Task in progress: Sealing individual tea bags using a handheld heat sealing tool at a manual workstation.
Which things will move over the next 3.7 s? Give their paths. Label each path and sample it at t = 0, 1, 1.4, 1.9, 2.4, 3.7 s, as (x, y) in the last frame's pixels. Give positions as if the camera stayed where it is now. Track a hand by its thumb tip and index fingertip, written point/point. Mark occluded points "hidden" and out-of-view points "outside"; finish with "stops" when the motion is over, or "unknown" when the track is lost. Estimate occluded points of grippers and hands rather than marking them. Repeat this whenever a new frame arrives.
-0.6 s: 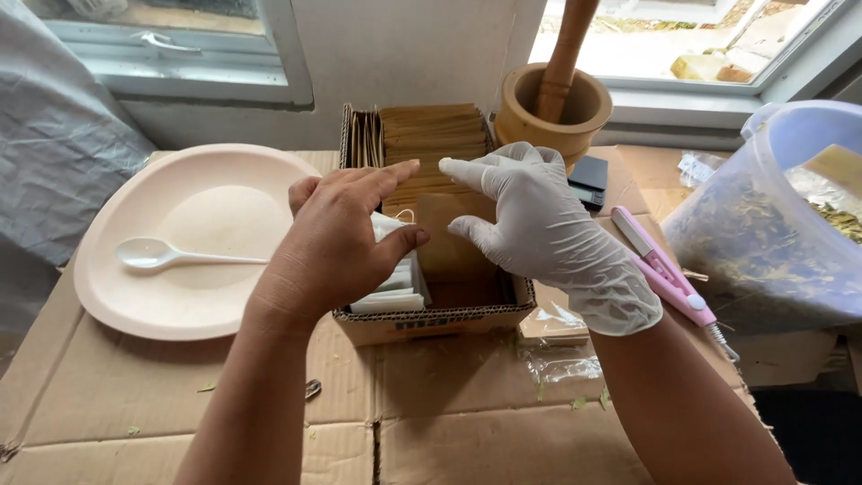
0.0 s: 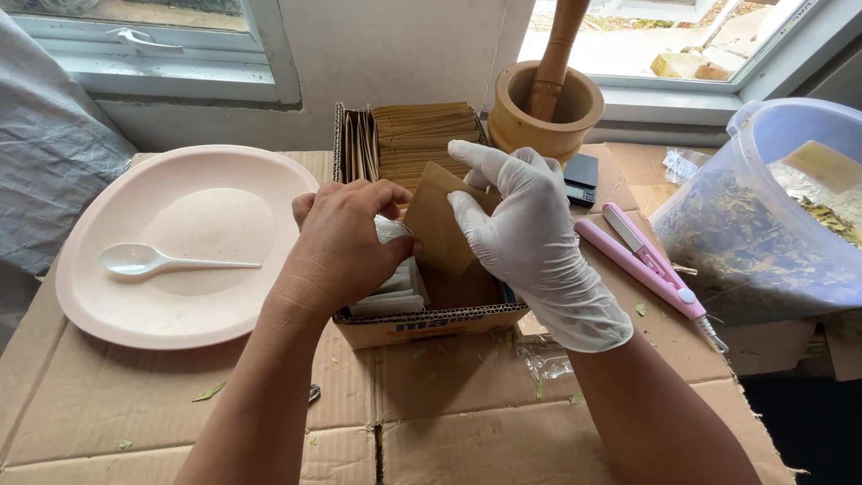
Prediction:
brown paper tea bag envelope: (443, 220) (454, 233) (450, 243) (450, 246) (452, 245) hidden
left hand: (416, 246)/(411, 206) (424, 211)/(426, 215) (419, 222)/(421, 217) (417, 230)/(414, 229) (424, 232)/(413, 239) (505, 308)/(419, 199)
right hand: (459, 204)/(451, 151) (475, 230)/(453, 195) (480, 237)/(474, 220) (476, 244)/(477, 225) (479, 250)/(487, 234) (443, 255)/(445, 185)

